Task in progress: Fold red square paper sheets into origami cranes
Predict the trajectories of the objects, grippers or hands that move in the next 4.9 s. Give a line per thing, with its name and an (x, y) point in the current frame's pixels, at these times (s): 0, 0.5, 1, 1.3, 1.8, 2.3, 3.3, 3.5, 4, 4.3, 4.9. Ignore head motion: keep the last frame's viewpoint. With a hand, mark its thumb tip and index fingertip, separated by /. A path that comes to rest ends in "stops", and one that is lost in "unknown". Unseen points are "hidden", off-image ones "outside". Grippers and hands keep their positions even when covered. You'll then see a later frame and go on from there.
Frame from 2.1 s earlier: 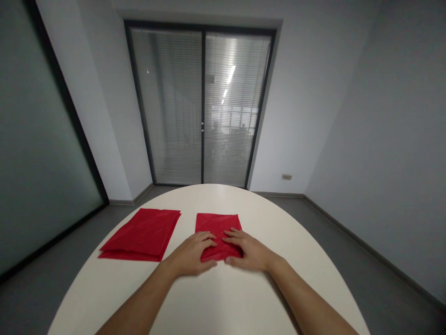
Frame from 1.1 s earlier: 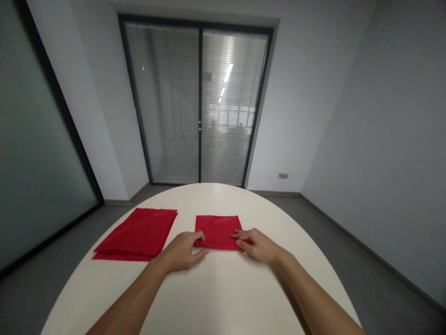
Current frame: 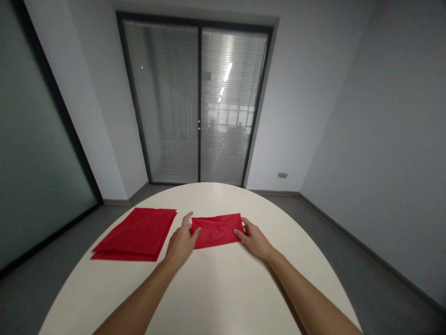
left hand: (197, 227)/(192, 214) (212, 244)/(212, 226) (214, 247)/(214, 231) (209, 243)/(205, 228) (212, 244)/(211, 230) (211, 243)/(210, 227) stops
right hand: (235, 229)/(233, 220) (235, 230)/(237, 213) (216, 251)/(216, 230) (215, 252)/(215, 231) (222, 245)/(213, 232) (223, 245)/(216, 231) (224, 246)/(217, 232) (224, 247)/(217, 233) (224, 247)/(217, 233) (224, 248)/(218, 233) (223, 247)/(219, 229)

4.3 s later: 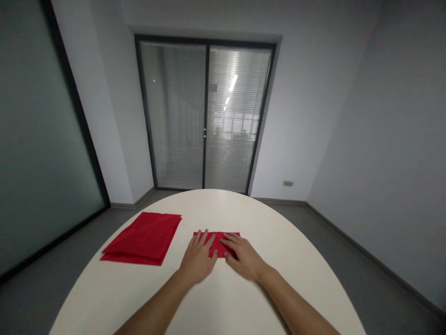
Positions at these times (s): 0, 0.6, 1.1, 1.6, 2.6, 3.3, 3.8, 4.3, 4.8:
red paper sheet: (217, 245) (217, 244) (216, 242) (217, 245) (221, 243) (221, 236) (221, 239) (217, 239) (215, 241)
left hand: (214, 252)/(213, 236) (214, 251)/(211, 234) (214, 247)/(216, 237) (211, 250)/(217, 242) (210, 251)/(214, 252) (208, 242)/(209, 229) (211, 248)/(217, 232) (214, 249)/(218, 241) (212, 252)/(212, 236)
right hand: (227, 256)/(220, 241) (226, 256)/(221, 237) (221, 256)/(220, 236) (228, 276)/(221, 246) (232, 266)/(227, 249) (230, 240)/(228, 233) (229, 240)/(229, 225) (221, 259)/(214, 243) (223, 254)/(215, 247)

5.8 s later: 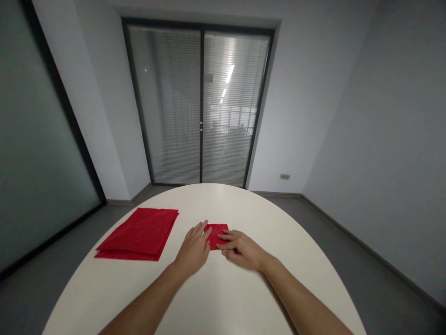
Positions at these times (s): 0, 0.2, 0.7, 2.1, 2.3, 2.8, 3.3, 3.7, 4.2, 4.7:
red paper sheet: (216, 236) (216, 237) (217, 237) (215, 232) (216, 234) (223, 228) (220, 230) (224, 233) (227, 230) (218, 245)
left hand: (207, 242)/(212, 229) (209, 242)/(212, 231) (209, 241)/(209, 227) (208, 236)/(211, 225) (205, 232)/(210, 224) (217, 241)/(226, 231) (218, 248)/(221, 236) (212, 236)/(215, 238) (210, 231)/(212, 225) (208, 232)/(209, 229)
right hand: (224, 253)/(216, 252) (226, 255)/(217, 252) (232, 250)/(228, 251) (230, 245)/(222, 243) (230, 245)/(223, 243) (235, 236)/(233, 216) (239, 237)/(232, 236) (236, 234)/(233, 224) (238, 228)/(237, 223) (236, 234)/(238, 234)

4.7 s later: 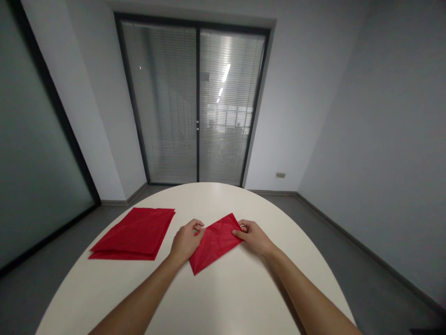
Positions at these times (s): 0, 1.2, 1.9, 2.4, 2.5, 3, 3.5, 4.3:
red paper sheet: (215, 242) (216, 232) (215, 232) (212, 229) (212, 229) (212, 230) (218, 239) (219, 234)
left hand: (204, 229)/(205, 226) (212, 243)/(214, 244) (212, 242)/(220, 229) (213, 242)/(222, 237) (214, 242)/(222, 237) (213, 242)/(221, 239) (212, 247)/(218, 239) (215, 250)/(217, 242)
right hand: (232, 230)/(234, 231) (233, 240)/(228, 241) (230, 228)/(230, 226) (222, 247)/(218, 230) (224, 247)/(222, 229) (223, 248)/(219, 231) (229, 238)/(224, 229) (225, 246)/(221, 239)

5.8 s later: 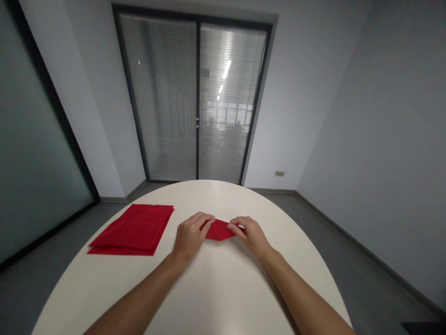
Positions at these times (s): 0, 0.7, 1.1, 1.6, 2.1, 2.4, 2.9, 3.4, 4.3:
red paper sheet: (220, 230) (223, 245) (218, 244) (217, 233) (216, 230) (216, 227) (216, 227) (213, 227) (213, 229)
left hand: (211, 221)/(215, 221) (218, 248)/(226, 235) (219, 248)/(225, 234) (210, 243)/(219, 233) (210, 240)/(213, 237) (210, 235)/(212, 236) (207, 231)/(207, 236) (205, 232)/(207, 230) (212, 240)/(217, 233)
right hand: (228, 225)/(228, 229) (234, 229)/(232, 234) (224, 235)/(219, 230) (222, 248)/(217, 232) (225, 241)/(221, 238) (224, 237)/(225, 240) (227, 227)/(225, 222) (223, 229)/(221, 221) (213, 249)/(214, 226)

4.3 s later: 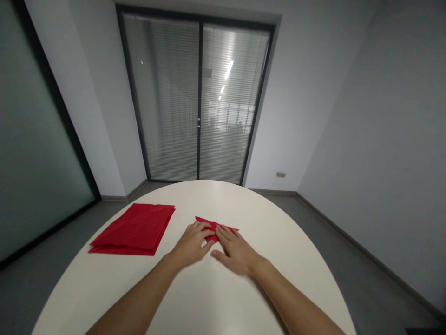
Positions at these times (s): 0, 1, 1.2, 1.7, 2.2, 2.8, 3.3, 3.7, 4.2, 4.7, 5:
red paper sheet: (214, 230) (212, 231) (212, 231) (216, 232) (216, 231) (217, 233) (217, 235) (215, 236) (217, 239) (218, 241) (221, 239)
left hand: (212, 241)/(218, 234) (208, 242)/(212, 227) (206, 240)/(212, 227) (208, 240)/(215, 238) (208, 239)/(214, 239) (206, 237)/(211, 238) (207, 237)/(213, 239) (213, 239)/(214, 236) (215, 248)/(223, 241) (215, 252)/(219, 230) (216, 254)/(220, 233)
right hand: (213, 251)/(215, 227) (216, 252)/(215, 229) (216, 250)/(215, 231) (224, 242)/(219, 233) (225, 241)/(218, 230) (224, 239)/(219, 226) (225, 238)/(221, 227) (226, 237)/(219, 227) (219, 245)/(215, 228) (222, 244)/(218, 229) (228, 239)/(229, 225)

